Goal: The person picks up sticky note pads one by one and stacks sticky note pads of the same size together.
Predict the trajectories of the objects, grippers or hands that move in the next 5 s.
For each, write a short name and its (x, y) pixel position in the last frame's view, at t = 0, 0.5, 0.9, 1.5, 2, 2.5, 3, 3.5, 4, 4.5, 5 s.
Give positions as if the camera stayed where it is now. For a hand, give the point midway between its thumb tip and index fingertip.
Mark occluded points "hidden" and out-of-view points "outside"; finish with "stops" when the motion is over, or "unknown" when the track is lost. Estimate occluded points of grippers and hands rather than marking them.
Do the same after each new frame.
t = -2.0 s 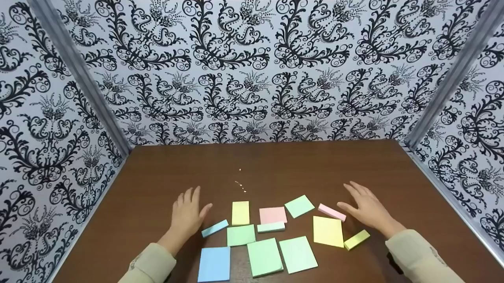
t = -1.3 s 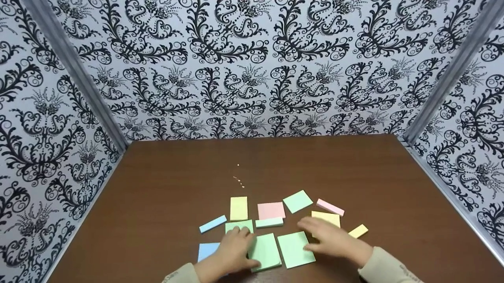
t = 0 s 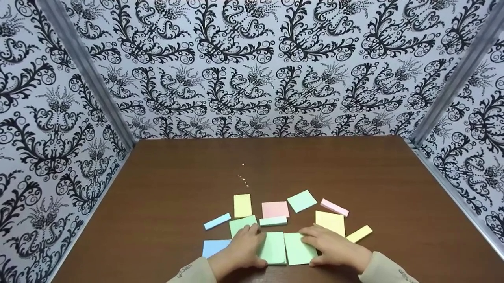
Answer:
large green square sticky note pad: (301, 248) (302, 248) (303, 247) (303, 249) (304, 251) (305, 251) (310, 258) (310, 258) (307, 252) stops
right hand: (307, 254) (307, 255) (307, 256) (307, 257) (297, 256) (296, 255) (302, 256) (311, 264) (304, 256) (304, 256) (304, 264)

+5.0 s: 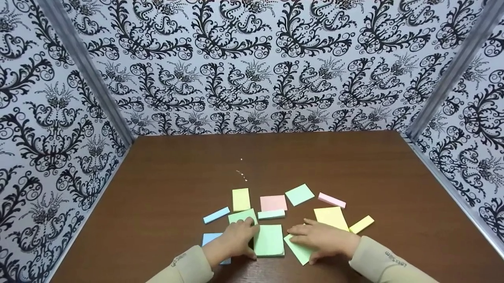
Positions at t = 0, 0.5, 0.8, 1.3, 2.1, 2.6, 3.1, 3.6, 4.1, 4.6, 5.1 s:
large green square sticky note pad: (304, 245) (306, 246) (306, 245) (281, 233) (271, 238) (268, 239) (268, 239) (268, 239) (268, 238) (268, 239) (272, 241)
left hand: (259, 248) (260, 248) (259, 246) (259, 238) (256, 244) (256, 246) (255, 246) (256, 246) (256, 247) (256, 247) (262, 246)
right hand: (302, 255) (298, 254) (296, 248) (276, 234) (264, 242) (262, 243) (261, 243) (260, 242) (260, 243) (261, 244) (267, 247)

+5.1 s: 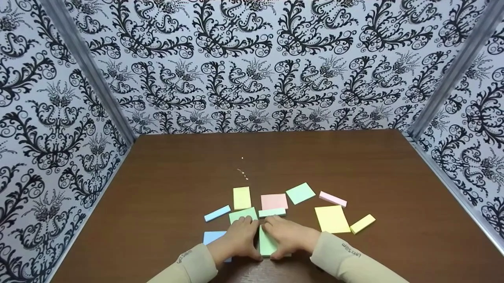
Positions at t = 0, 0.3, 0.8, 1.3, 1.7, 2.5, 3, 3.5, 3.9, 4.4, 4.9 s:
large green square sticky note pad: (273, 243) (279, 245) (282, 245) stops
large green square sticky note pad: (273, 239) (279, 241) (282, 241) stops
large yellow square sticky note pad: (332, 219) (332, 219) (332, 219) (332, 219) (332, 219) (326, 225) (322, 228) (322, 229) (326, 229) (326, 230) (322, 229)
right hand: (268, 245) (272, 245) (276, 246) (280, 245) (329, 214) (328, 232) (320, 226) (323, 232) (325, 233) (324, 233) (317, 232)

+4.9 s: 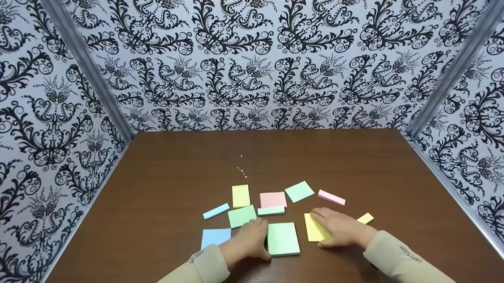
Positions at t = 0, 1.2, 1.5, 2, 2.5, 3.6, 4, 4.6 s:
large yellow square sticky note pad: (320, 227) (290, 236) (285, 238) stops
left hand: (269, 246) (270, 244) (270, 244) (270, 245) (268, 247) (268, 256) (267, 257) (272, 246)
right hand: (316, 230) (284, 238) (278, 241) stops

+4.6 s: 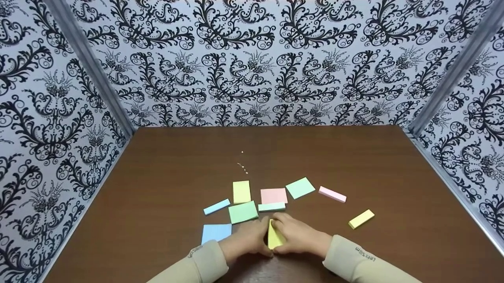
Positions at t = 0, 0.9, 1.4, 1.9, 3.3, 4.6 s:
left hand: (272, 242) (273, 241) (273, 241) (272, 242) (272, 243) (212, 241)
right hand: (275, 238) (294, 207) (339, 199) (355, 215) (358, 225) (295, 230)

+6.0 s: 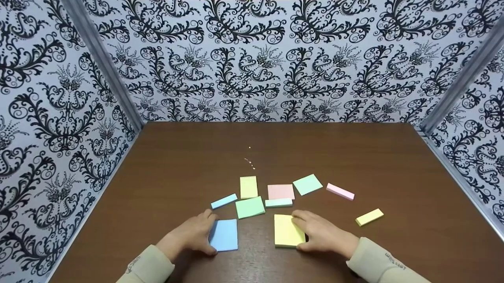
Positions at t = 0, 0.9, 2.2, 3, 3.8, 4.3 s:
large blue square sticky note pad: (223, 235) (267, 228) (286, 230) stops
left hand: (220, 238) (260, 232) (281, 232) stops

